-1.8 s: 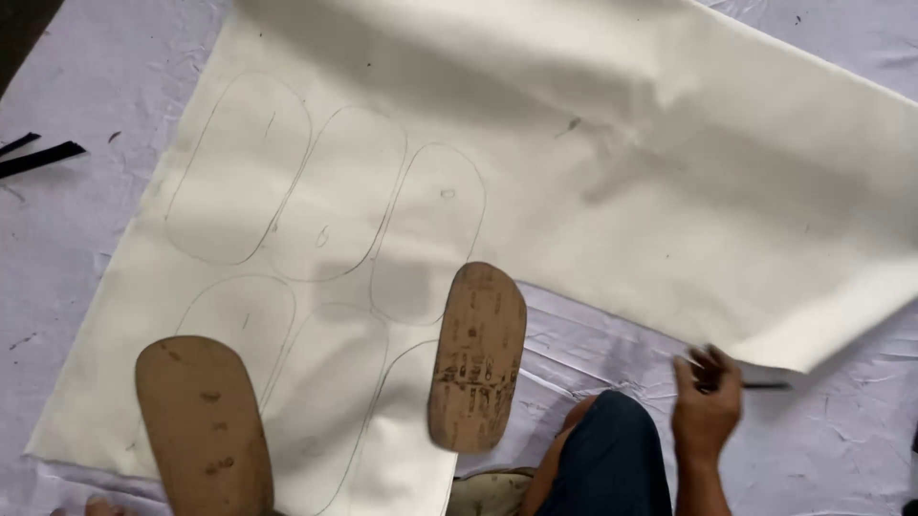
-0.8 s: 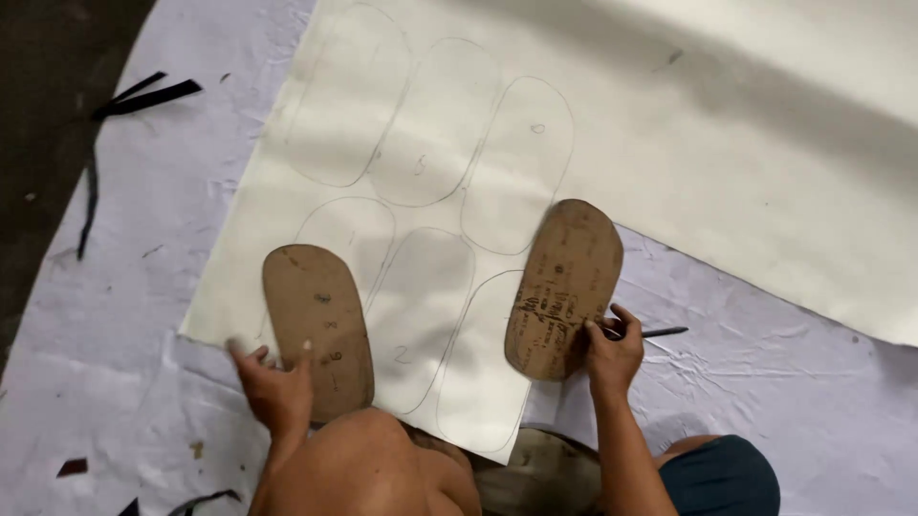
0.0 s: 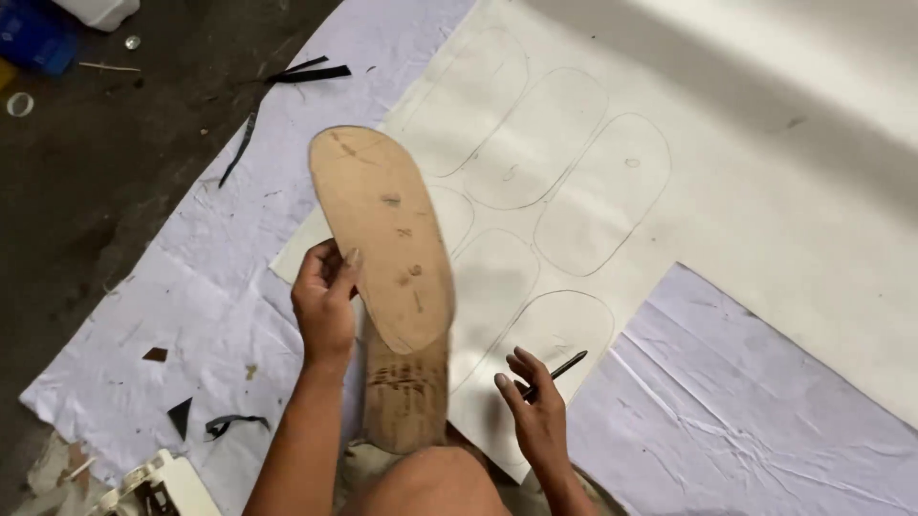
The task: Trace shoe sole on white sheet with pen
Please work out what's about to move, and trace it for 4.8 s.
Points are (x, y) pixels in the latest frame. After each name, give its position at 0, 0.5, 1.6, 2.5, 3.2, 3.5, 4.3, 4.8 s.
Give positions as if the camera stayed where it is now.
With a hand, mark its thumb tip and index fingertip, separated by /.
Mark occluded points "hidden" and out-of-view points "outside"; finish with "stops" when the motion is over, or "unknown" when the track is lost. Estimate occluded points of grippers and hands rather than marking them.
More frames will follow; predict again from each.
brown sole template with handwritten numbers: (382, 238) (672, 359) (729, 189) stops
black pen: (555, 374) (768, 415) (787, 285) (874, 481) stops
large white sheet with sole outlines: (638, 193) (638, 193) (638, 193) (687, 207) (622, 198) (633, 195) (655, 204) (657, 196)
left hand: (354, 255)/(345, 240) (519, 305)/(511, 269) (599, 241)/(599, 202) unknown
right hand: (501, 378)/(514, 350) (698, 402)/(727, 382) (718, 289)/(742, 268) outside outside outside (833, 0)/outside unknown

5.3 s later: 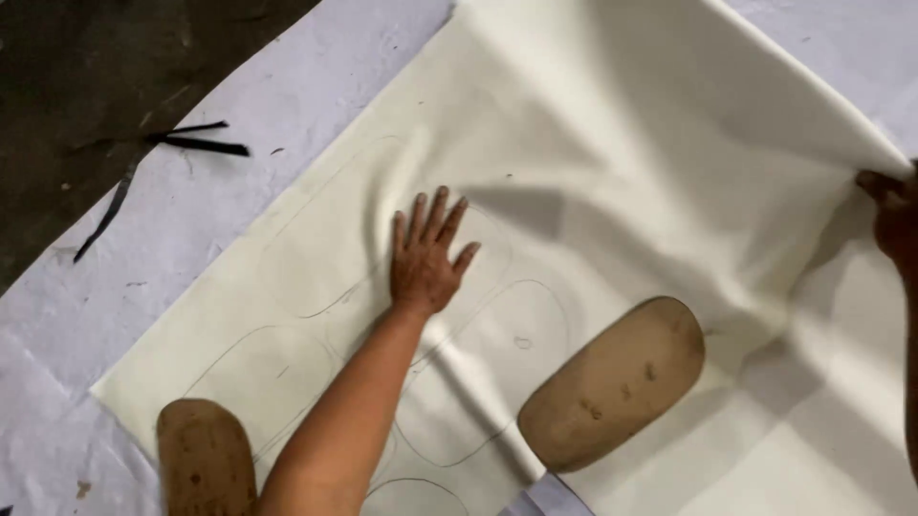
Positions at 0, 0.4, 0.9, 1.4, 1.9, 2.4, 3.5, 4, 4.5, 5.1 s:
brown sole template with dark print and scribbles: (205, 462) (205, 462) (205, 462) (205, 462) (205, 462) (235, 465) (203, 482) (150, 491) (105, 499) (337, 434)
large white sheet with sole outlines: (574, 287) (628, 322) (534, 267) (566, 270) (538, 266) (531, 273) (516, 280) (539, 280) stops
left hand: (478, 246)/(464, 198) (504, 238)/(494, 190) (396, 255)/(382, 209) (322, 251)/(305, 205) (252, 278)/(220, 247) (228, 445)/(177, 434) (442, 460)/(429, 453) (443, 506)/(446, 489) outside (305, 453)/(293, 425)
right hand: (888, 176)/outside outside (689, 410)/(731, 392) (638, 418)/(684, 407) (631, 422)/(676, 410) (601, 450)/(645, 430) (542, 482)/(578, 448) outside outside outside

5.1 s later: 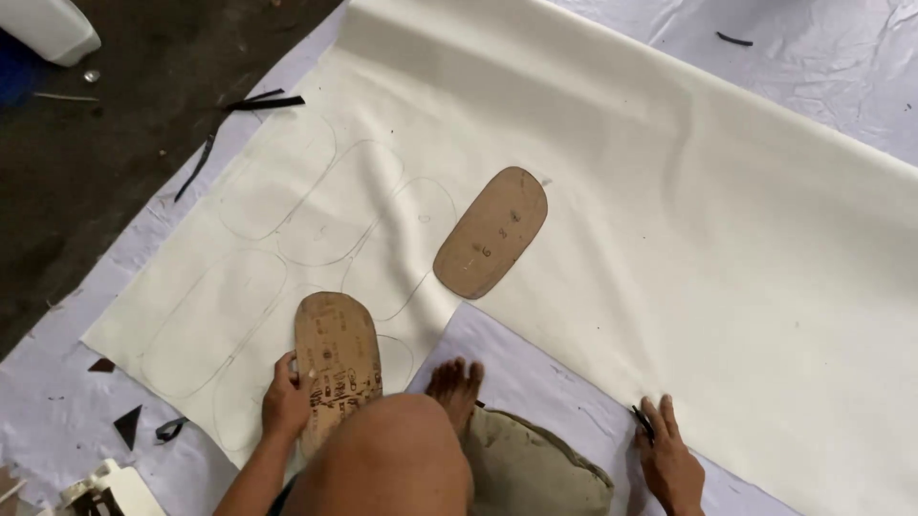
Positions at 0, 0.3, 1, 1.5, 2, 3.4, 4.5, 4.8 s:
brown sole template with handwritten numbers: (491, 232) (491, 232) (491, 232) (456, 268) (457, 293) (464, 274) stops
brown sole template with dark print and scribbles: (339, 370) (309, 362) (476, 342) (508, 332) (301, 238) stops
black pen: (644, 423) (648, 412) (475, 380) (499, 380) (459, 321) (454, 316) (482, 356) (437, 324)
left hand: (310, 372)/(296, 354) (291, 394)/(275, 380) (428, 317)/(431, 297) (407, 323)/(390, 280) (406, 363)/(407, 334) (386, 311)/(389, 287) (432, 303)/(475, 261) (430, 300)/(469, 263)
right hand: (638, 433)/(645, 401) (640, 420)/(649, 396) (458, 372)/(474, 370) (490, 372)/(502, 369) (449, 320)/(474, 320) (447, 324)/(469, 308) (494, 354)/(487, 354) (435, 351)/(442, 325)

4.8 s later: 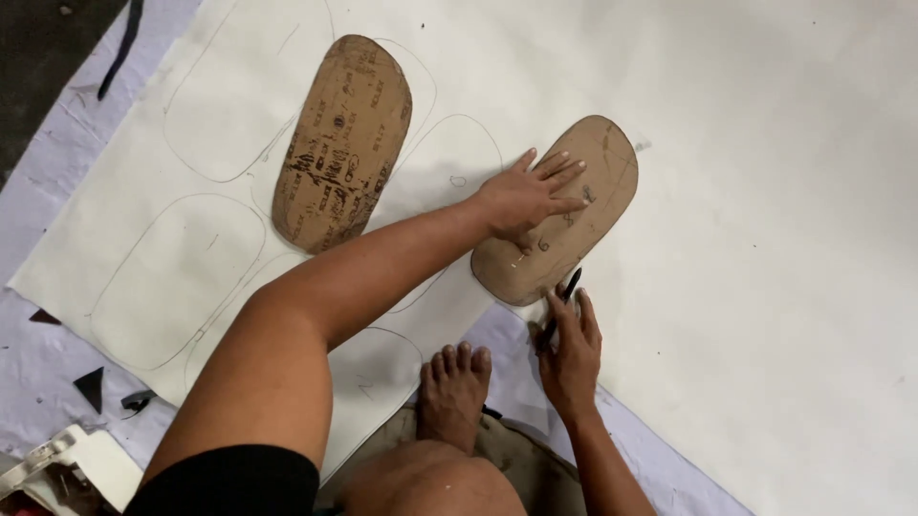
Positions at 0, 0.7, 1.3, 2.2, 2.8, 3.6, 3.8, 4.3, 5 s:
black pen: (561, 307) (556, 294) (548, 295) (610, 242) (524, 224) (588, 131) (647, 99) (558, 310) (546, 264)
left hand: (522, 250)/(584, 205) (522, 246)/(584, 204) (523, 246)/(586, 206) (577, 259)/(588, 210) (569, 256)/(589, 210) (559, 259)/(590, 212) (545, 253)/(586, 209) (560, 233)/(592, 201) (310, 169)/(263, 134)
right hand: (536, 324)/(550, 296) (514, 310)/(544, 277) (513, 314)/(533, 285) (587, 262)/(600, 226) (516, 225)/(519, 210) (580, 126)/(585, 121) (638, 100)/(639, 97) (548, 312)/(553, 294) (517, 298)/(530, 262)

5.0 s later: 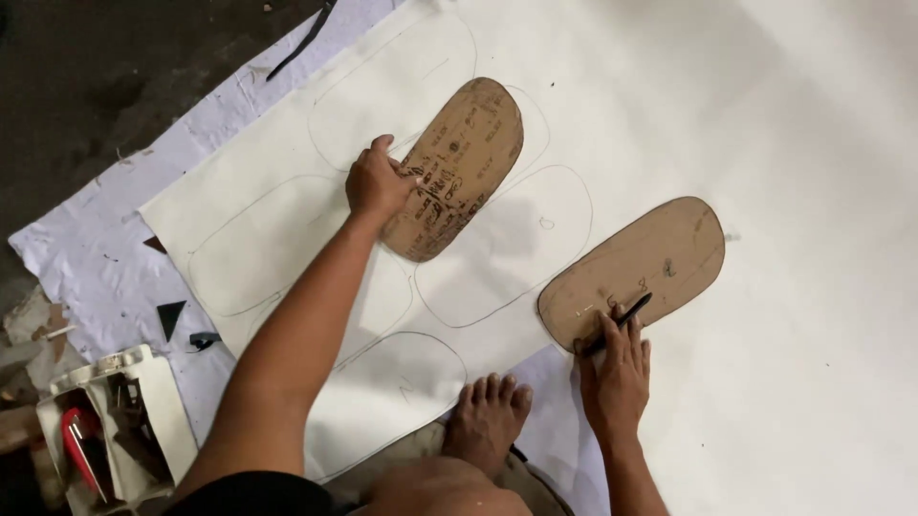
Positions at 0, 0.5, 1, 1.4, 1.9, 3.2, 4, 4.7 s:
brown sole template with handwritten numbers: (631, 275) (631, 277) (632, 279) (637, 281) (633, 280) (640, 281) (392, 177) (684, 349)
brown sole template with dark print and scribbles: (452, 169) (249, 129) (344, 246) stops
black pen: (618, 322) (616, 323) (617, 325) (619, 327) (580, 346) (793, 317) (707, 310) (764, 416)
left hand: (421, 180)/(392, 140) (207, 156)/(196, 135) (302, 255)/(262, 222) (596, 304)/(640, 294) (597, 294)/(661, 269) (639, 301)/(640, 229) (370, 177)/(370, 171) (665, 315)/(680, 324)
right hand: (581, 347)/(603, 316) (576, 344)/(602, 315) (576, 346)/(603, 315) (579, 349)/(605, 318) (579, 346)/(583, 326) (781, 312)/(801, 311) (703, 289)/(692, 277) (785, 404)/(753, 373)

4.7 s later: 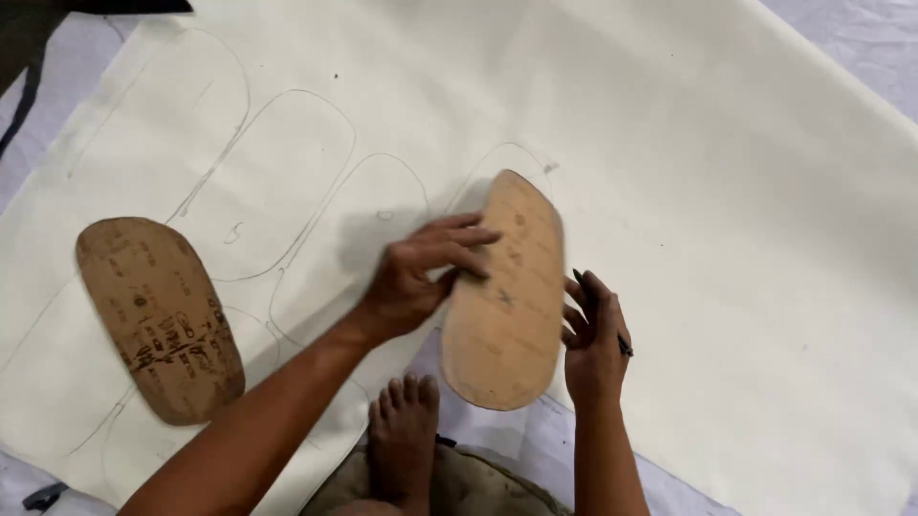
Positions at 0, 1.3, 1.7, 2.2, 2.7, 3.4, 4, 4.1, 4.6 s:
brown sole template with handwritten numbers: (503, 291) (559, 284) (557, 282) (558, 282) (561, 274) (559, 281) stops
black pen: (604, 314) (577, 380) (574, 380) (638, 373) (537, 289) (645, 241) (529, 358) (520, 344) (568, 382)
left hand: (479, 267)/(489, 270) (501, 302)/(519, 271) (498, 316)/(517, 267) (524, 335)/(545, 316) (548, 338)/(533, 348) (536, 325)/(562, 288) (512, 321)/(562, 293) (515, 315)/(562, 294) (507, 330)/(562, 292)
right hand: (612, 298)/(587, 281) (552, 376)/(572, 354) (550, 378)/(569, 351) (640, 352)/(634, 331) (517, 287)/(521, 280) (631, 233)/(636, 230) (518, 361)/(517, 344) (512, 339)/(512, 322) (558, 377)/(555, 371)

